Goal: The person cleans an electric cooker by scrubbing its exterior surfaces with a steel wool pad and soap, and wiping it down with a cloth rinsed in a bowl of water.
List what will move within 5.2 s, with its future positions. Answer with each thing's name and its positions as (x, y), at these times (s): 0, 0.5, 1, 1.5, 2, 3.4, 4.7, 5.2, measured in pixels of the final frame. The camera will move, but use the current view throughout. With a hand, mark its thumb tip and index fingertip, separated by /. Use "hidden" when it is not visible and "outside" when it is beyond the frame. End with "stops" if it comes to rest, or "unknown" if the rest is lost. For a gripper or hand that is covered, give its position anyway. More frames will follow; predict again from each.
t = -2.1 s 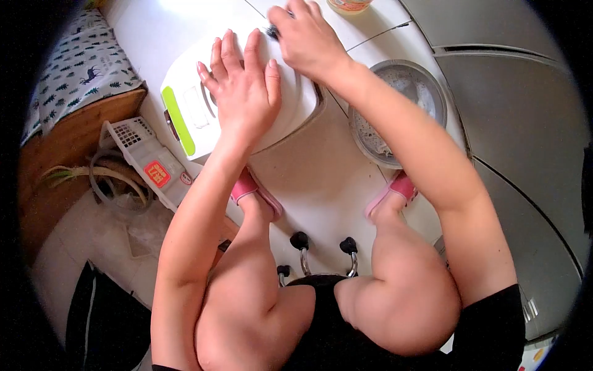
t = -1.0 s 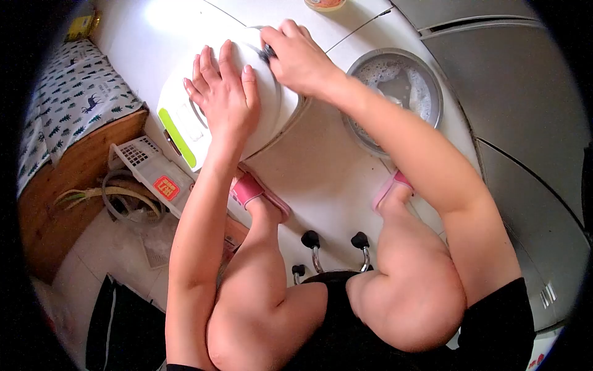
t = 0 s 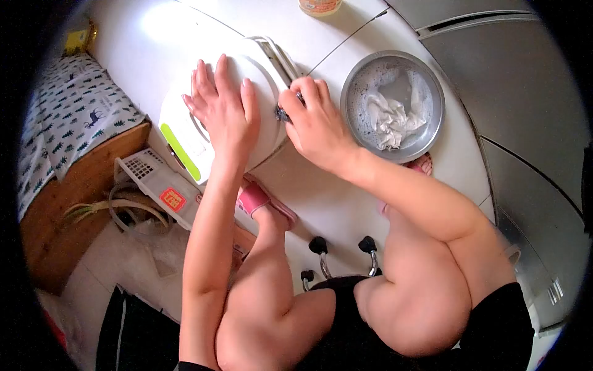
white and green electric rice cooker: (232, 109) (242, 104) (240, 93) (231, 96) (227, 98) (228, 99) (227, 102) (229, 95)
steel wool pad: (285, 109) (335, 94) (294, 44) (296, 98) (274, 47) (277, 25) (298, 62) (317, 106)
left hand: (248, 83)/(222, 57) (267, 161)/(245, 111) (289, 128)/(255, 84) (288, 119)/(253, 75) (286, 120)/(249, 74) (286, 120)/(248, 73) (285, 116)/(243, 72) (284, 122)/(243, 73)
right hand: (288, 118)/(284, 101) (329, 105)/(333, 75) (279, 55)/(291, 29) (291, 112)/(290, 94) (278, 54)/(273, 35) (261, 32)/(274, 9) (284, 72)/(302, 44) (307, 104)/(318, 78)

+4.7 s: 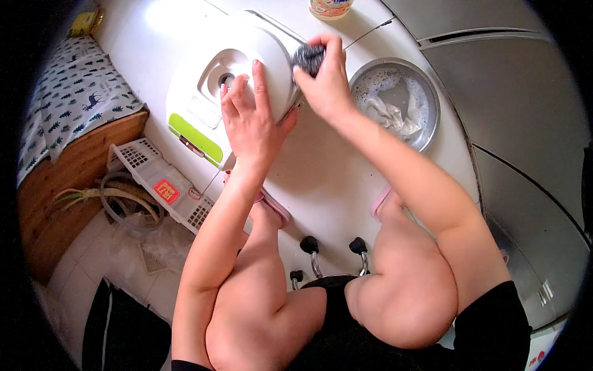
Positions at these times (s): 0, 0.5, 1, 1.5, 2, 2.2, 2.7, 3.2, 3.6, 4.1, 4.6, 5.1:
white and green electric rice cooker: (241, 89) (243, 83) (274, 68) (273, 73) (276, 71) (271, 72) (293, 79) (299, 78) (308, 66) stops
steel wool pad: (309, 60) (322, 104) (316, 118) (330, 107) (308, 99) (315, 54) (358, 49) (375, 58) outside outside outside outside
left hand: (291, 111)/(258, 63) (289, 117)/(257, 65) (288, 118)/(224, 67) (250, 123)/(226, 87) (264, 56)/(243, 27) (264, 56)/(242, 28) (292, 46)/(280, 22) (306, 62)/(291, 47) outside outside outside outside
right hand: (295, 69)/(316, 44) (314, 101)/(325, 78) (312, 130)/(298, 99) (323, 107)/(330, 89) (296, 109)/(319, 80) (305, 59)/(326, 36) (366, 40)/(355, 35) (396, 50)/(372, 41) outside outside outside outside

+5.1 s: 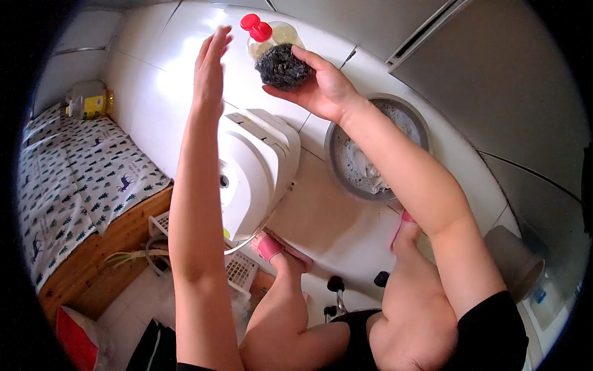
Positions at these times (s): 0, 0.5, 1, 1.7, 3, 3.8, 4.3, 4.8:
white and green electric rice cooker: (241, 174) (243, 178) (260, 191) (264, 198) stops
steel wool pad: (283, 67) (286, 127) (315, 174) (313, 169) (308, 156) (282, 116) (304, 149) (303, 147)
left hand: (220, 31)/(228, 29) (218, 124)/(211, 120) (263, 148)/(256, 133) (261, 149)/(256, 133) stops
right hand: (295, 47)/(276, 51) (277, 137)/(278, 117) (319, 184)/(309, 173) (317, 179)/(310, 170) (308, 166)/(310, 139) (282, 129)/(285, 101) (301, 162)/(307, 133) (300, 158)/(303, 130)

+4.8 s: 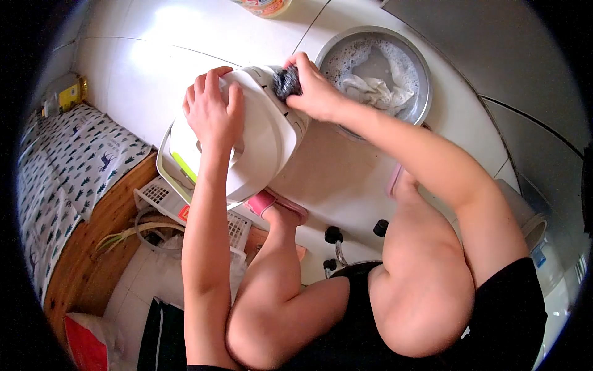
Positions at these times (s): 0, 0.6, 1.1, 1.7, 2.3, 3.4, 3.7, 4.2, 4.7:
white and green electric rice cooker: (239, 134) (238, 133) (233, 136) (237, 137) (240, 134) (225, 128) stops
steel wool pad: (287, 83) (246, 50) (263, 75) (258, 72) (239, 65) (248, 72) (294, 112) stops
right hand: (284, 95)/(286, 64) (240, 60)/(243, 40) (264, 81)/(257, 67) (261, 78)/(249, 67) (236, 70)/(237, 62) (264, 82)/(245, 67) (299, 135)/(281, 92) (295, 131)/(277, 91) (297, 137)/(278, 98)

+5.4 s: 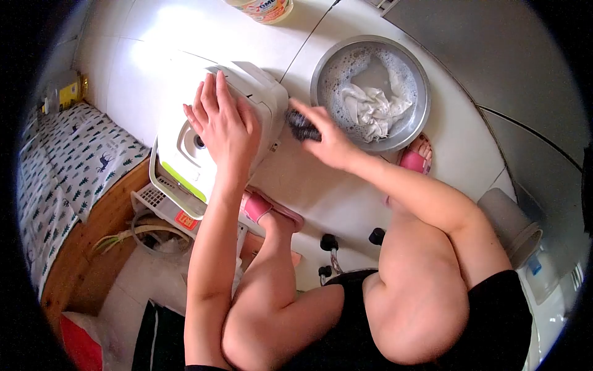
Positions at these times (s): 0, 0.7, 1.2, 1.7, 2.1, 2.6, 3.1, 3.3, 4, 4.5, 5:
white and green electric rice cooker: (222, 133) (222, 134) (238, 153) (247, 160) (246, 162) (244, 162) (243, 159) (242, 158) (234, 135) stops
steel wool pad: (303, 125) (263, 84) (277, 93) (256, 98) (280, 115) (241, 103) (299, 152) (304, 157) (381, 69) (373, 67) (373, 67)
white cloth: (372, 110) (372, 110) (372, 110) (372, 110) (372, 110) (372, 110) (372, 110) (372, 110) (372, 110) (358, 109) (362, 97)
left hand: (241, 98)/(221, 71) (208, 84)/(188, 76) (251, 117)/(232, 94) (268, 133)/(221, 95) (269, 135)/(214, 96) (265, 136)/(214, 95) (251, 140)/(214, 97) (253, 133)/(215, 95) (273, 93)/(258, 55) (347, 126)/(343, 100) (349, 95)/(339, 87)
right hand: (305, 139)/(293, 99) (265, 87)/(262, 76) (286, 106)/(271, 88) (262, 99)/(249, 95) (284, 124)/(266, 112) (242, 107)/(234, 104) (309, 179)/(290, 135) (317, 182)/(293, 143) (386, 93)/(384, 61) (373, 122)/(362, 102) (368, 115)/(367, 92)

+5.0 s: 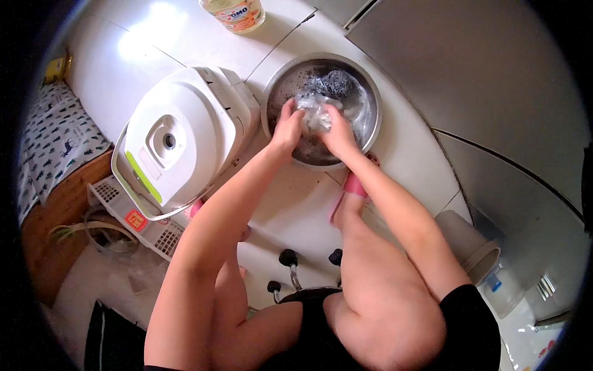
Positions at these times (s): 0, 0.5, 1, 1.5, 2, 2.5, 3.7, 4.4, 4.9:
white cloth: (314, 113) (324, 111) (341, 127) (333, 131) (332, 126) (330, 121) (296, 161) (176, 100) (158, 107)
left hand: (301, 109)/(294, 102) (313, 92)/(340, 97) (325, 85)/(336, 80) (335, 105)/(338, 97) (328, 104)/(335, 106) (318, 125)/(315, 100) (247, 196)/(229, 191) (181, 140)/(147, 116) (188, 131)/(150, 110)
right hand: (319, 131)/(322, 109) (311, 119)/(322, 107) (328, 111)/(331, 107) (327, 104)/(322, 125) (321, 106)/(321, 121) (339, 123)/(342, 111) (365, 103)/(357, 91) (197, 149)/(182, 107) (158, 116)/(152, 88)

